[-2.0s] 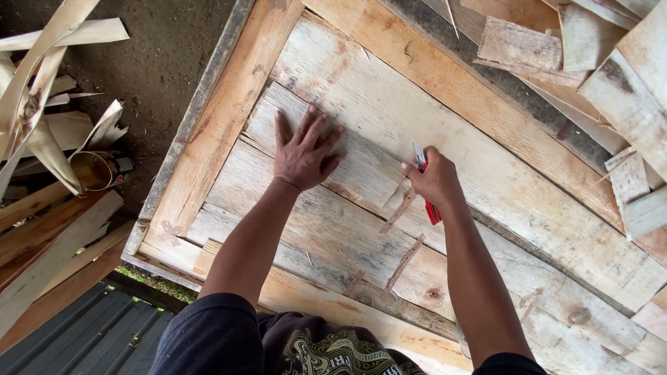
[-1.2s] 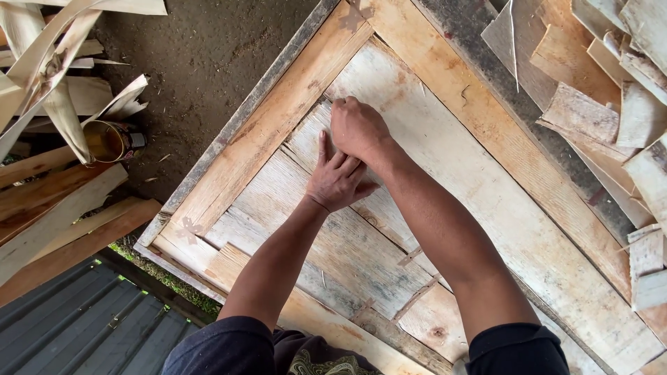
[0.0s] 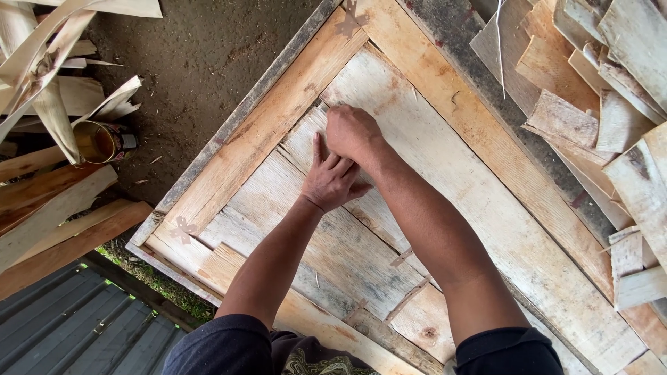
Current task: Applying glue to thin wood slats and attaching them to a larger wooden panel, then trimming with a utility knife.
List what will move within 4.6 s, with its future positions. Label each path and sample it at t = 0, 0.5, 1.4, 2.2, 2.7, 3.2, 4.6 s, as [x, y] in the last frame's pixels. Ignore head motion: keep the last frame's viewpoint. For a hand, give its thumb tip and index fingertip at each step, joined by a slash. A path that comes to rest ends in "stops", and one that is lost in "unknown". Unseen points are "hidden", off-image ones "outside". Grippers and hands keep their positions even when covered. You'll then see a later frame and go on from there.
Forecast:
red utility knife: hidden [353, 133] [320, 196] [315, 182] [314, 184] [317, 191] [323, 217]
wide pale veneer slat: [352, 185] [353, 179] [297, 216] [301, 225] [299, 228] stops
left hand: [370, 182]/[362, 160] [368, 178]/[361, 161] [302, 217]/[299, 191] [312, 234]/[302, 200] [310, 236]/[302, 199] stops
right hand: [333, 128]/[337, 126] [341, 131]/[352, 131] [309, 191]/[314, 194] [308, 195]/[319, 189] [304, 197]/[321, 184] [309, 206]/[325, 190] [315, 233]/[329, 220]

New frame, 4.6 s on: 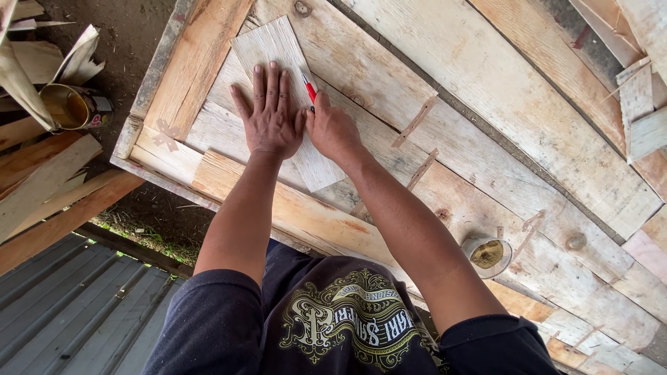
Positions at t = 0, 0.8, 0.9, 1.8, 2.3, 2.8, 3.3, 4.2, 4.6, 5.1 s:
red utility knife: [312, 94] [322, 119] [324, 123] [334, 152] [339, 167] [344, 179] [349, 189] [368, 178] [353, 149] [405, 68]
narrow pale veneer strip: hidden hidden hidden hidden hidden hidden hidden [315, 97] [308, 93] [346, 5]
left hand: [305, 108]/[284, 70] [307, 108]/[285, 70] [307, 110]/[285, 70] [308, 110]/[305, 79] [307, 112]/[305, 80] [307, 112]/[305, 78] [308, 111]/[306, 78] [299, 110]/[299, 72] [295, 115]/[287, 75] [301, 15]/outside
right hand: [307, 112]/[319, 98] [318, 138]/[330, 122] [320, 142]/[331, 126] [330, 171]/[342, 153] [335, 186]/[349, 165] [342, 198]/[353, 175] [348, 209]/[357, 184] [350, 190]/[365, 187] [339, 167]/[351, 161] [400, 75]/[408, 71]

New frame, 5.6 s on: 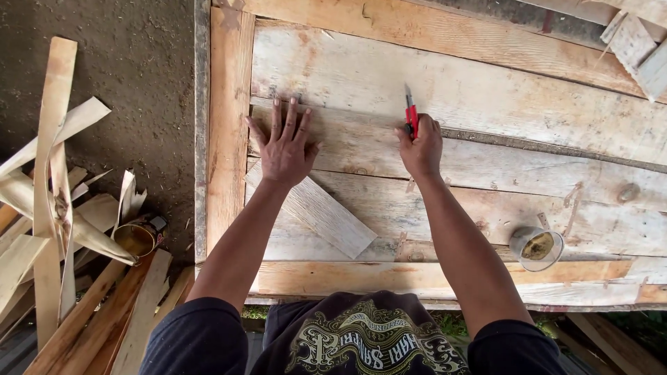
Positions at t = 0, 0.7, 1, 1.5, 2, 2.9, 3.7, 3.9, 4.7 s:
red utility knife: [412, 117] [447, 107] [415, 106] [421, 98] [535, 123] [568, 137] [578, 143] stops
narrow pale veneer strip: [328, 112] [329, 113] [333, 112] [339, 110] [461, 131] [509, 142] [518, 144] stops
left hand: [321, 144]/[311, 109] [326, 139]/[328, 107] [340, 127]/[338, 101] [340, 129]/[340, 98] [420, 137]/[432, 111] [473, 163]/[477, 134] stops
right hand: [396, 129]/[411, 124] [423, 117]/[435, 114] [397, 129]/[417, 119] [404, 118]/[414, 114] [508, 130]/[521, 127] [546, 151]/[557, 143] [553, 151]/[565, 149] stops

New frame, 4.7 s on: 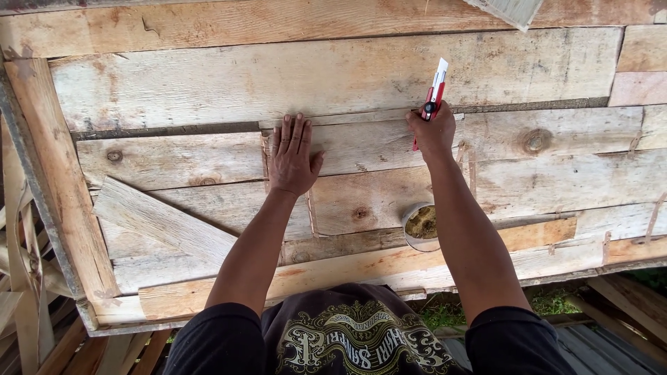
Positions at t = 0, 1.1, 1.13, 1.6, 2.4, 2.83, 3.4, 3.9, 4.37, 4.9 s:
red utility knife: [430, 103] [425, 102] [424, 102] [421, 97] [424, 98] [408, 100] [391, 106] [397, 106] [406, 106] [416, 105]
narrow pale veneer strip: [360, 118] [359, 119] [359, 119] [360, 118] [359, 118] [353, 118] [349, 117] [348, 117] [344, 117] [341, 118]
left hand: [323, 151]/[309, 121] [323, 152]/[312, 119] [324, 152]/[312, 119] [323, 152]/[313, 119] [326, 149]/[324, 119] [347, 148]/[342, 117] stops
right hand: [408, 114]/[420, 111] [407, 114]/[410, 110] [407, 113]/[410, 109] [407, 114]/[411, 107] [410, 113]/[416, 112] [402, 115]/[407, 92] [403, 110]/[398, 104] [411, 112]/[402, 100] [420, 113]/[407, 98] [431, 109]/[412, 92]

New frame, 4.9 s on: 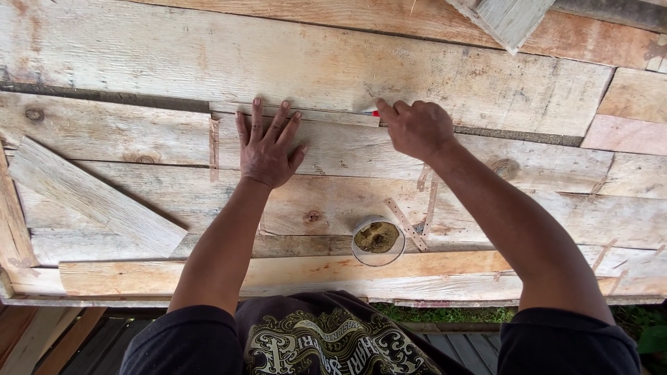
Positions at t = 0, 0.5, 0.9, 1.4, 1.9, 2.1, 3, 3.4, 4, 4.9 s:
red utility knife: [379, 114] [399, 118] [412, 120] [435, 121] [390, 124] [397, 115] [388, 101] [393, 101] [386, 108] [281, 197]
left hand: [304, 146]/[301, 113] [304, 146]/[302, 113] [303, 147]/[301, 113] [300, 147]/[298, 117] [297, 146]/[292, 109] [297, 146]/[291, 113] [296, 144]/[288, 110] [295, 144]/[288, 106] [296, 145]/[286, 106] [137, 175]/[122, 163]
right hand: [394, 122]/[377, 98] [413, 126]/[395, 102] [425, 128]/[408, 106] [423, 135]/[433, 120] [372, 129]/[377, 123] [381, 120]/[386, 117] [384, 112]/[395, 101] [374, 113]/[385, 115] [370, 118]/[382, 119] [262, 196]/[271, 194]

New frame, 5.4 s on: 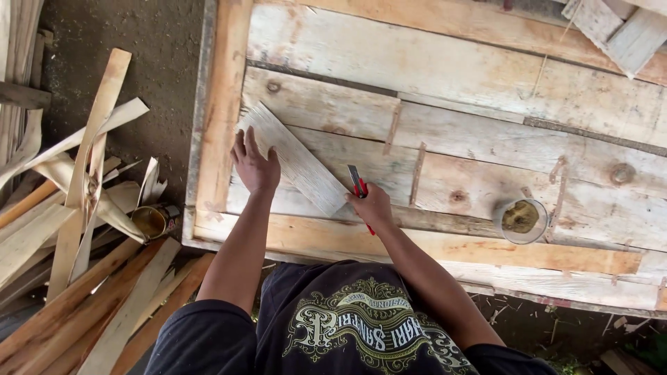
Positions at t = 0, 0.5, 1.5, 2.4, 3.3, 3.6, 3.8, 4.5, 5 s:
red utility knife: [361, 194] [365, 179] [361, 116] [372, 117] [353, 114] stops
wide pale veneer slat: [293, 159] [296, 151] [312, 96] [323, 99] [310, 95] stops
left hand: [272, 150]/[250, 130] [264, 133]/[242, 109] [274, 92]/[256, 66] [291, 93]/[272, 67] [281, 86]/[256, 63] [288, 87]/[256, 63] stops
right hand: [346, 195]/[355, 197] [349, 177]/[356, 179] [358, 118]/[366, 96] [369, 128]/[381, 101] [350, 123]/[357, 98] [350, 124]/[357, 98] [349, 122]/[356, 97] [350, 121]/[355, 93] [348, 118]/[355, 91]

